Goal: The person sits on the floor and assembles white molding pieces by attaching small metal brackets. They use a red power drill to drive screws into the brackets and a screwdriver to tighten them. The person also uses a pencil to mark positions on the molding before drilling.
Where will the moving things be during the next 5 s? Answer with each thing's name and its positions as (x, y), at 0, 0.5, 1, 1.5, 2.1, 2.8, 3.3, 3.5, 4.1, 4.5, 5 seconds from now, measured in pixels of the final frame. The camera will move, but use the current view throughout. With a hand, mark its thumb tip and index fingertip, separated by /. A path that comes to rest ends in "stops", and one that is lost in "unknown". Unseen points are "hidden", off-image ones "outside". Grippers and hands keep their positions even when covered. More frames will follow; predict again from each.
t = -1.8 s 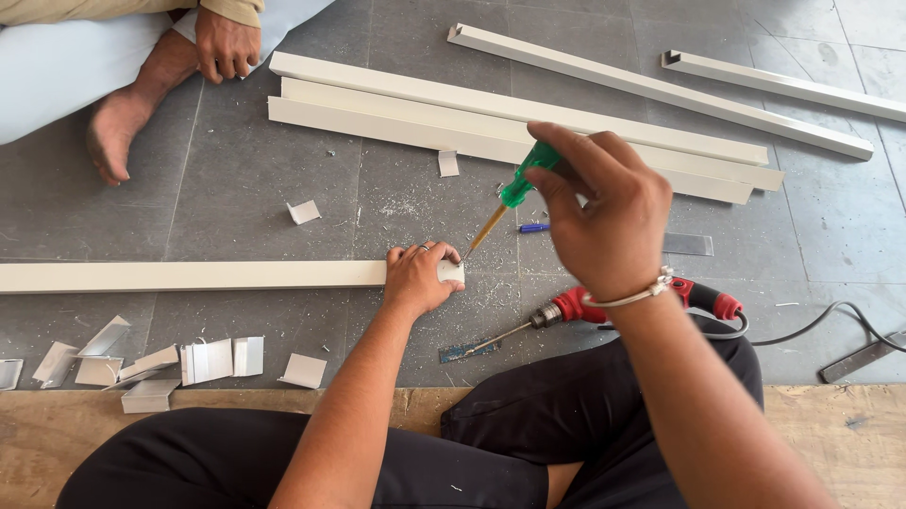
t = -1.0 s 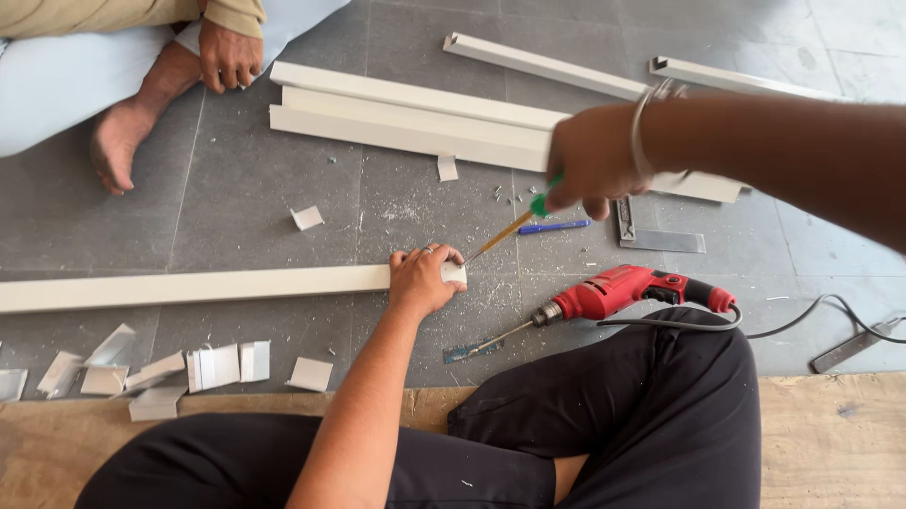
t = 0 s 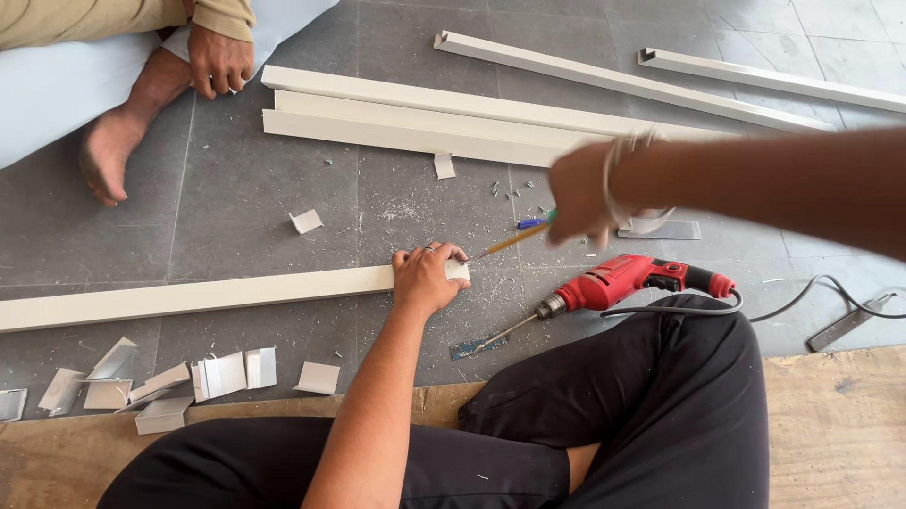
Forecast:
green-handled screwdriver with yellow shaft: (524, 235) (514, 232) (544, 216) (546, 221) (513, 236) (491, 251) stops
small white metal angle bracket: (443, 165) (443, 165) (443, 165) (443, 165) (443, 165) (443, 165) (441, 188) (443, 219) (455, 248) stops
left hand: (471, 285)/(463, 262) (462, 272)/(466, 262) (466, 272)/(463, 266) (470, 274)/(462, 269) (462, 261)/(449, 259) (449, 275)/(436, 263) (428, 261)/(424, 249) (437, 251)/(412, 226) (451, 264)/(434, 253) (451, 260)/(437, 251) (442, 262)/(438, 261)
right hand: (554, 235)/(572, 227) (550, 223)/(556, 203) (592, 210)/(607, 203) (598, 210)/(610, 205) (557, 262)/(559, 249) (499, 249)/(496, 239) (431, 181)/(435, 173) (445, 216)/(458, 213) (449, 253)/(447, 255) (451, 248)/(450, 252) (451, 258)/(449, 262)

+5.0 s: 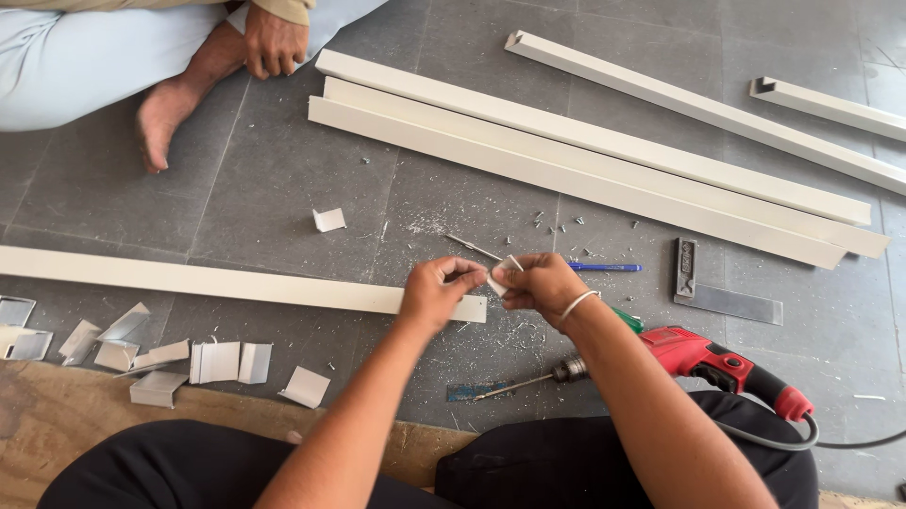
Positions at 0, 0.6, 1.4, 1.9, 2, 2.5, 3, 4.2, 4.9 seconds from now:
long white molding with drilled end: (243, 286) (243, 286) (215, 298) (204, 304) (205, 303) (204, 302) (132, 297) (225, 302) (224, 301)
small white metal angle bracket: (503, 274) (501, 287) (533, 302) (499, 325) (499, 324) (485, 335) (475, 324) (485, 329) (485, 324)
left hand: (486, 278)/(482, 274) (449, 250)/(456, 274) (464, 292)/(431, 309) (473, 312)/(439, 310) (475, 294)/(440, 306) (481, 314)/(444, 309) (477, 312)/(448, 304) (485, 325)/(447, 306) (484, 330)/(442, 303)
right hand: (496, 274)/(494, 277) (491, 282)/(482, 277) (527, 296)/(528, 285) (508, 312)/(521, 314) (509, 310)/(527, 318) (498, 311)/(494, 310) (494, 325)/(492, 294) (483, 332)/(483, 294) (484, 333)/(483, 290)

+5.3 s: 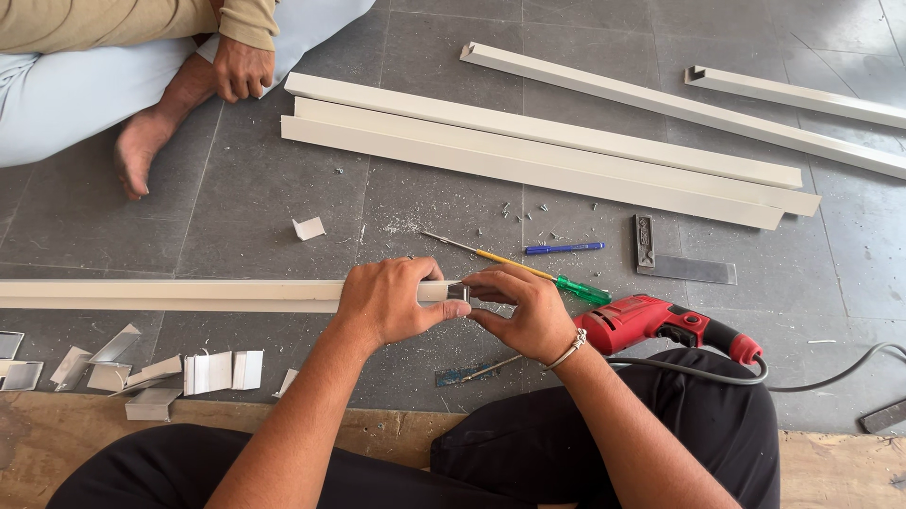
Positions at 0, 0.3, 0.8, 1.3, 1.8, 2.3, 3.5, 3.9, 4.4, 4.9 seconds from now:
long white molding with drilled end: (234, 294) (233, 294) (238, 291) (243, 281) (240, 279) (221, 277) outside outside outside outside
blue marker pen: (563, 247) (563, 247) (563, 247) (551, 243) (541, 236) (571, 244) (484, 480) outside outside (509, 485)
blue marker cap: (537, 250) (537, 250) (537, 250) (537, 244) (534, 233) stops
left hand: (469, 316)/(430, 295) (470, 316)/(430, 295) (471, 312)/(432, 294) (471, 305)/(433, 291) (469, 303)/(431, 287) (470, 301)/(430, 284) outside outside outside outside
right hand: (469, 317)/(466, 279) (471, 316)/(468, 280) (475, 313)/(472, 275) (553, 251)/(551, 238) (540, 236)/(545, 235) (575, 247)/(572, 231) outside outside outside outside

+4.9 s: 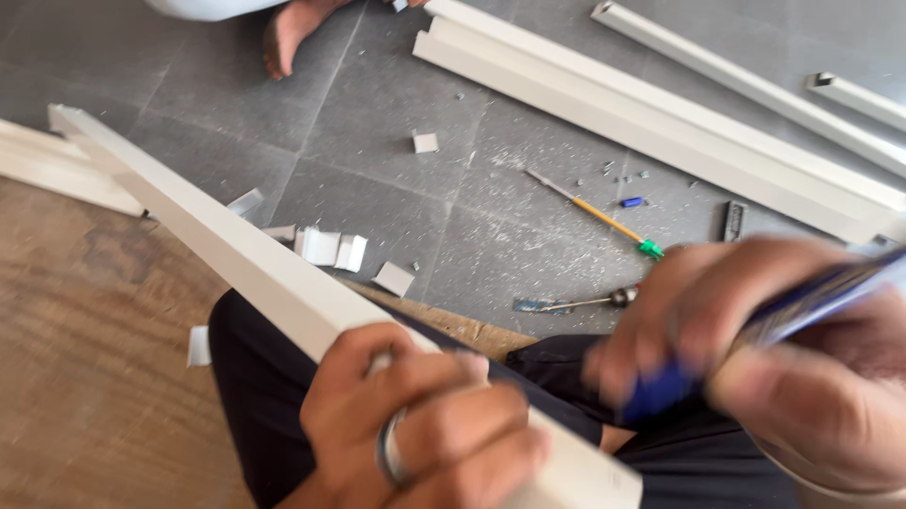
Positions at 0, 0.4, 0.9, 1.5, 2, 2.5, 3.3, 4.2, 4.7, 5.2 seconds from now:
long white molding with drilled end: (290, 290) (365, 163) (360, 181) (352, 181) stops
small white metal angle bracket: hidden (596, 251) (577, 234) (547, 238) (531, 222) (556, 241) (561, 240) (538, 213) (524, 210) (527, 205)
blue marker pen: (793, 314) (644, 288) (619, 235) (633, 238) (625, 221) (630, 209) (614, 212) (716, 186) stops
blue marker cap: (633, 202) (633, 202) (633, 202) (633, 202) (609, 203) (538, 210) (564, 214) (680, 182) stops
left hand: (557, 470)/(538, 426) (613, 286)/(569, 243) (537, 270)/(514, 236) (550, 244)/(547, 235) (535, 231)/(517, 194) (534, 213)/(527, 211) (541, 216)/(538, 218) (536, 218)/(531, 212) (524, 223)/(524, 232) (530, 218)/(523, 205)
right hand: (732, 376)/(700, 359) (604, 289)/(609, 247) (584, 235)/(580, 225) (588, 231)/(580, 245) (603, 218)/(609, 204) (598, 201)/(574, 202) (583, 208)/(578, 211) (566, 219)/(565, 206) (573, 205)/(573, 192) (562, 211)/(563, 208)

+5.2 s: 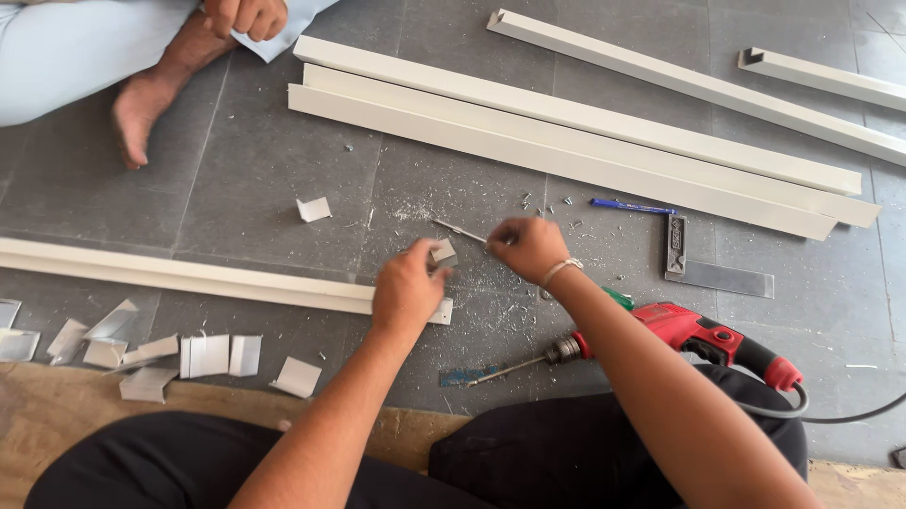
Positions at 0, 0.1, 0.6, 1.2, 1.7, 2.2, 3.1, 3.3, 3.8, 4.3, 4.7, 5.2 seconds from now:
small white metal angle bracket: (443, 254) (439, 251) (439, 251) (439, 251) (439, 251) (439, 251) (439, 251) (444, 262) (401, 233) stops
red corded power drill: (664, 325) (664, 325) (664, 325) (641, 320) (645, 313) (642, 285) (612, 273) (642, 243) (598, 262) (599, 275) stops
left hand: (451, 267)/(441, 253) (475, 282)/(469, 258) (456, 364)/(455, 358) (454, 378)/(457, 371) (457, 342)/(457, 335) (449, 299)/(449, 294) (407, 226)/(396, 184) (432, 272)/(456, 251) (405, 244)/(400, 217) (404, 251)/(401, 222) stops
right hand: (490, 247)/(492, 242) (489, 271)/(488, 265) (597, 255)/(593, 244) (657, 269)/(685, 280) (656, 276)/(676, 291) (661, 255)/(672, 283) (662, 294)/(609, 272) (686, 282)/(634, 242) (633, 277)/(601, 264) (636, 290)/(601, 268) (634, 293)/(599, 271) (636, 292)/(603, 276)

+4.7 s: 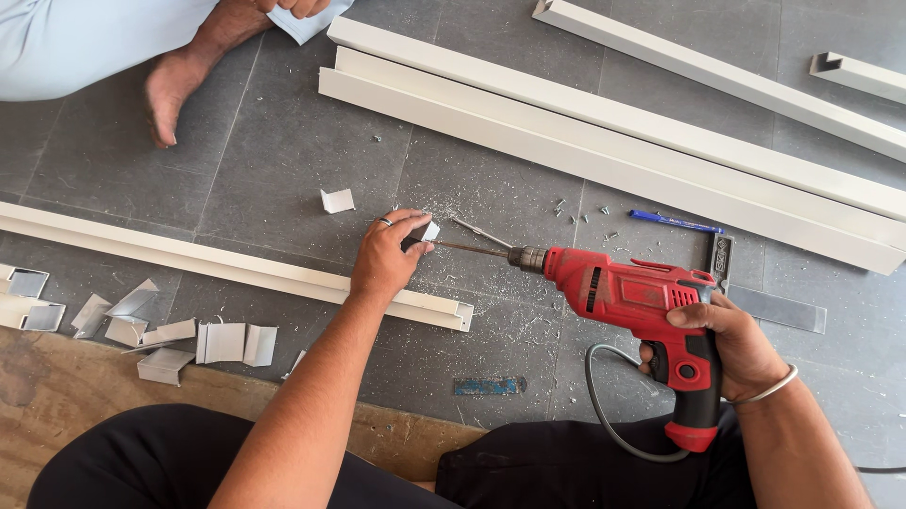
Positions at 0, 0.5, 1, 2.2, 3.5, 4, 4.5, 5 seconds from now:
red corded power drill: (634, 294) (638, 295) (636, 299) (618, 308) (614, 307) (612, 302) stops
right hand: (675, 316)/(636, 286) (678, 315)/(641, 292) (674, 318)/(640, 296) (615, 352)/(612, 286) (612, 355)/(605, 285) (608, 351)/(603, 282) (606, 354)/(604, 280) (604, 350)/(601, 268)

